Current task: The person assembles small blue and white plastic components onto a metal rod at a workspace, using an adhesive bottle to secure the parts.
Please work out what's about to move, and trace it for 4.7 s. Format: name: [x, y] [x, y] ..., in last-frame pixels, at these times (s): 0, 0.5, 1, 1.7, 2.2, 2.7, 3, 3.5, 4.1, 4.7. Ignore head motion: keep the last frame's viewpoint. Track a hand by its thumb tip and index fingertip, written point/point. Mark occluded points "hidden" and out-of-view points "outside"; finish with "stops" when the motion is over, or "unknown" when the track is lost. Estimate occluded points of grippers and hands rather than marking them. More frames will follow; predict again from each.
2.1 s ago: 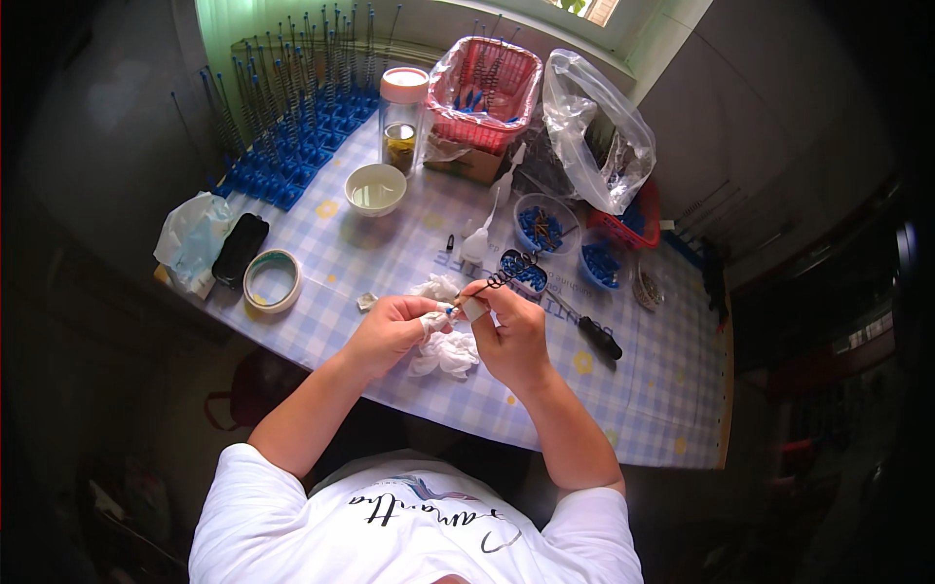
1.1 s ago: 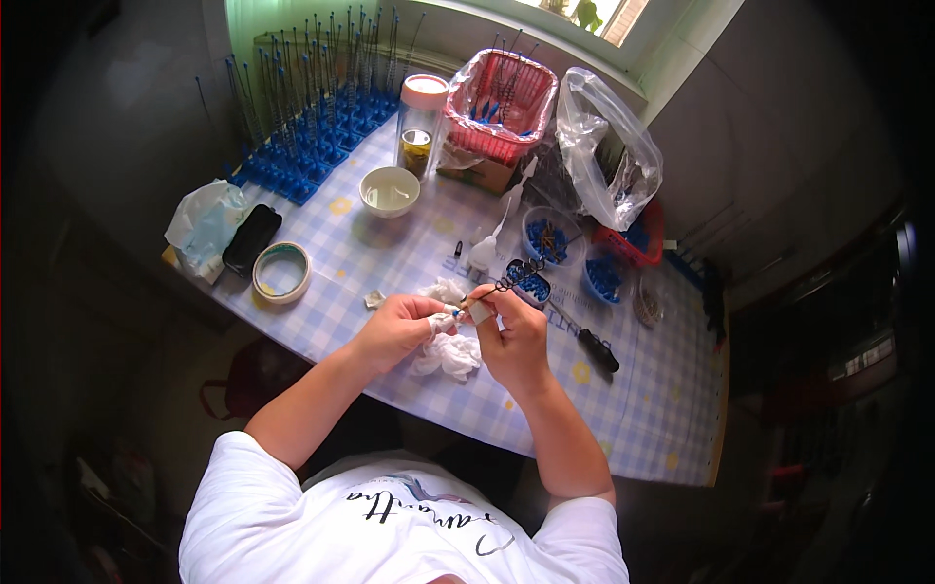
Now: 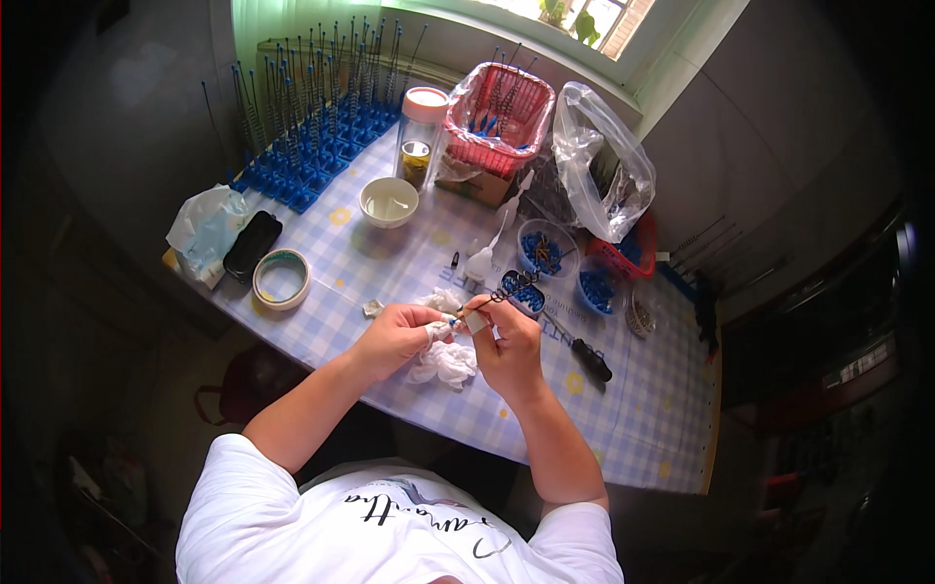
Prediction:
coiled metal rod with blue tip: [510, 288] [510, 288] [508, 290] [513, 288] [551, 258] [613, 290] [614, 307] [612, 316] [608, 312] [606, 307]
left hand: [447, 330]/[456, 328] [448, 328]/[457, 326] [448, 328]/[456, 327] [447, 329]/[456, 327] [476, 309]/[483, 307] [533, 321]/[536, 318] [526, 336]/[532, 333] stops
right hand: [474, 319]/[470, 305] [476, 320]/[471, 306] [474, 320]/[470, 307] [481, 322]/[473, 305] [508, 300]/[502, 287] [565, 307]/[565, 298] [558, 320]/[559, 313] stops

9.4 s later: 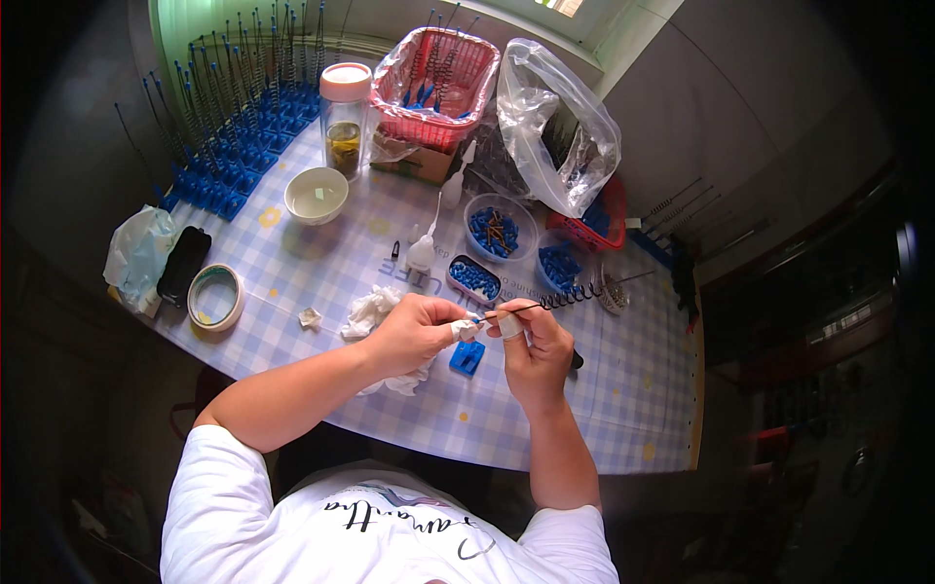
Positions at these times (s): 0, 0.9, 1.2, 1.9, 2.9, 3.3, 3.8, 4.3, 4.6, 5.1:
coiled metal rod with blue tip: [567, 296] [565, 295] [565, 296] [560, 294] [528, 289] [522, 291] [546, 298] [531, 293] stops

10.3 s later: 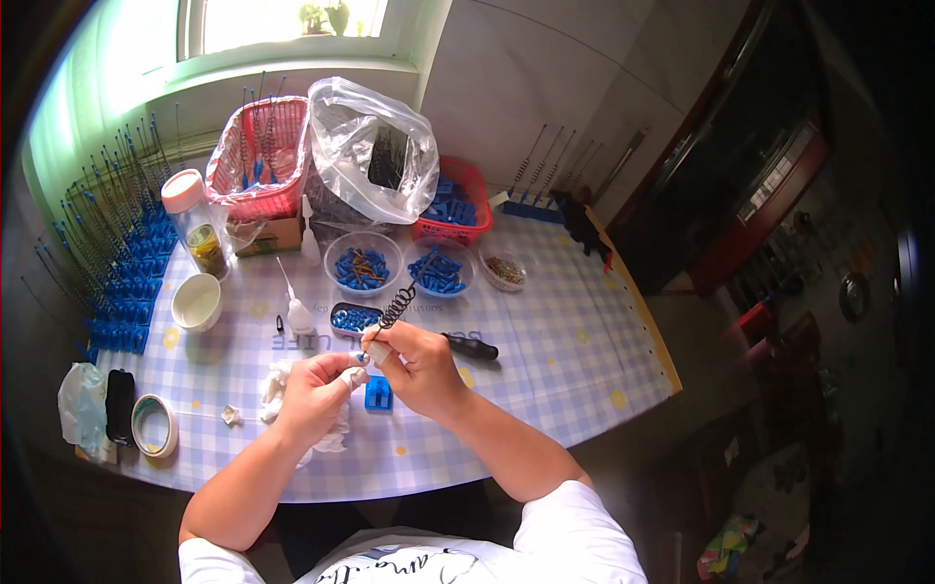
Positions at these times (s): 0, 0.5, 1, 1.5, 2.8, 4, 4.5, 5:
coiled metal rod with blue tip: [397, 305] [397, 305] [398, 306] [405, 304] stops

